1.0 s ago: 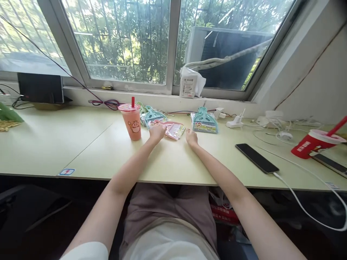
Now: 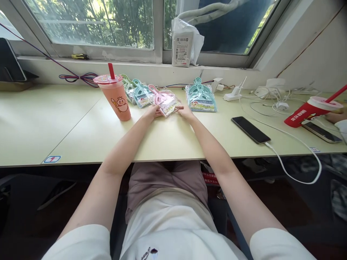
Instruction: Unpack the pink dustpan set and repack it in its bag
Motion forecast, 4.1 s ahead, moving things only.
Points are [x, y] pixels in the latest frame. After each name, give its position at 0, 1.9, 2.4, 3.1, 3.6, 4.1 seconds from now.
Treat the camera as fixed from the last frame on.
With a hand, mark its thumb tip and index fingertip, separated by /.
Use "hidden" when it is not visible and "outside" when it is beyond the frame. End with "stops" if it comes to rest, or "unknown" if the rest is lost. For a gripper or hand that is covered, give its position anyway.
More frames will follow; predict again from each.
pink dustpan: [165, 100] [183, 101] [183, 99] [155, 93] [173, 97] [158, 94]
pink hand brush with white bristles: [165, 100] [184, 101] [184, 99] [157, 93] [176, 95] [184, 99]
colorful paper label card: [170, 108] [193, 103] [192, 103] [180, 119] [184, 124] [184, 124]
clear plastic bag: [165, 100] [157, 91] [102, 100] stops
left hand: [162, 107]/[161, 104] [155, 101]/[157, 102] [154, 94]/[155, 96] [149, 89]/[150, 92] [173, 103]/[170, 93] [144, 84]/[150, 86]
right hand: [177, 111]/[174, 107] [196, 97]/[196, 93] [196, 98]/[197, 94] [180, 110]/[178, 99] [169, 99]/[170, 98] [179, 90]/[183, 96]

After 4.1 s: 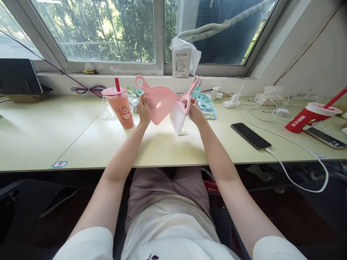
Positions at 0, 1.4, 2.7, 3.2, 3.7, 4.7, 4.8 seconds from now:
pink dustpan: [159, 102] [162, 124] [163, 124] [163, 123] [162, 125] stops
pink hand brush with white bristles: [183, 107] [182, 127] [182, 127] [182, 127] [182, 127] [185, 126] [179, 119]
left hand: [147, 94]/[152, 96] [150, 113]/[150, 114] [152, 114]/[152, 115] stops
right hand: [179, 98]/[183, 104] [174, 105]/[173, 107] unknown

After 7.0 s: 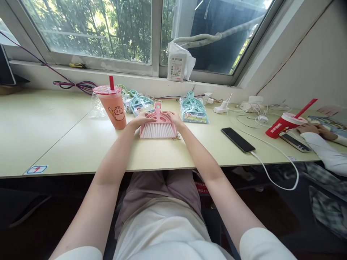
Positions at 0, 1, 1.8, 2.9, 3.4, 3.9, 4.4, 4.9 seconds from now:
pink dustpan: [158, 126] hidden [164, 114] [165, 116] [165, 116] [164, 114] stops
pink hand brush with white bristles: [158, 124] hidden [164, 113] [165, 114] [164, 115] [163, 112] stops
colorful paper label card: [177, 137] [173, 133] [170, 122] [171, 123] [171, 122] [168, 120] stops
right hand: [165, 111]/[163, 113] [173, 128]/[171, 124] [172, 116]/[176, 118] [175, 118]/[177, 117] [175, 120]/[177, 119] [175, 115]/[178, 113] [172, 118]/[171, 116] [169, 117]/[169, 116]

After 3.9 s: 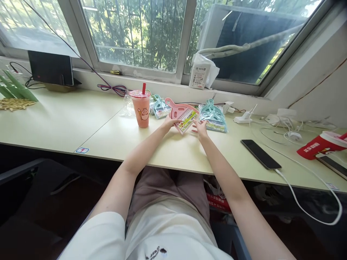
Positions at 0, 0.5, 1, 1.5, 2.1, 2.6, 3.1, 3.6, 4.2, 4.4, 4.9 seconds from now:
pink dustpan: [183, 116] [183, 114] [183, 114] [187, 114] [183, 118] [187, 116] [188, 116] [199, 109] [192, 113] [189, 118] [185, 120]
pink hand brush with white bristles: [182, 114] [182, 112] [182, 113] [187, 113] [182, 117] [186, 115] [187, 115] [199, 108] [191, 113] [188, 117] [185, 120]
colorful paper label card: [187, 121] [189, 119] [188, 119] [194, 119] [189, 123] [193, 120] [194, 120] [204, 116] [199, 118] [196, 122] [193, 123]
clear plastic bag: [128, 108] [128, 108] [128, 108] [128, 108] [128, 108] [158, 107] [163, 104] [170, 110] [167, 108] stops
left hand: [183, 120]/[179, 111] [183, 119]/[180, 111] [181, 122]/[180, 113] [163, 113]/[161, 102] [160, 115]/[151, 109] [166, 119]/[168, 114] [168, 114]/[172, 106] [168, 117]/[174, 113] [171, 120]/[175, 121] [167, 118]/[171, 115] [160, 116]/[163, 117]
right hand: [193, 118]/[196, 117] [190, 121]/[190, 119] [187, 119]/[187, 119] [191, 120]/[193, 117] [187, 123]/[189, 120] [190, 122]/[193, 119] [192, 122]/[194, 119] [201, 118]/[203, 114] [197, 120]/[198, 117] [195, 122]/[196, 120] [194, 125]/[194, 121]

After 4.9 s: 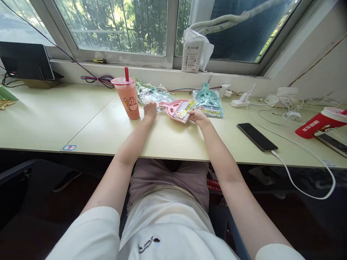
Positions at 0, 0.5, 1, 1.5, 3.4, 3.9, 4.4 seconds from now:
pink dustpan: [178, 110] [178, 111] [177, 103] [181, 96] [181, 93] stops
pink hand brush with white bristles: [178, 109] [178, 111] [177, 102] [180, 94] stops
colorful paper label card: [185, 111] [187, 113] [185, 106] [187, 103] stops
clear plastic bag: [155, 96] [157, 98] [161, 92] hidden [181, 91] stops
left hand: [152, 107]/[155, 108] [148, 103]/[151, 103] [156, 99]/[161, 97] unknown
right hand: [187, 114]/[187, 110] [188, 113]/[187, 109] [185, 110]/[186, 105] [185, 104]/[188, 100] [183, 104]/[185, 102] [180, 106]/[183, 103] [183, 105]/[185, 101]

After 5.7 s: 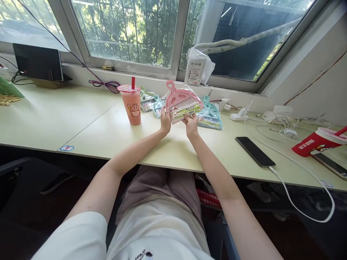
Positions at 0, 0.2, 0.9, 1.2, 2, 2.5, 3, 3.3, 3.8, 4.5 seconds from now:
pink dustpan: [182, 102] [184, 102] [186, 103] [186, 105] [183, 104] [189, 103] [186, 103] [186, 105] [185, 107] [186, 108]
pink hand brush with white bristles: [181, 101] [184, 102] [186, 102] [185, 104] [182, 103] [188, 102] [185, 102] [185, 104] [184, 105] [185, 107]
clear plastic bag: [183, 101] [185, 103] [188, 104] [188, 105] [184, 104] [191, 104] [187, 104] [188, 106] stops
left hand: [169, 106]/[168, 103] [176, 109]/[170, 104] [183, 111]/[177, 105] [183, 112]/[177, 107] [179, 111]/[173, 106] [188, 121]/[188, 122] [183, 113]/[180, 111] [184, 114]/[182, 111] stops

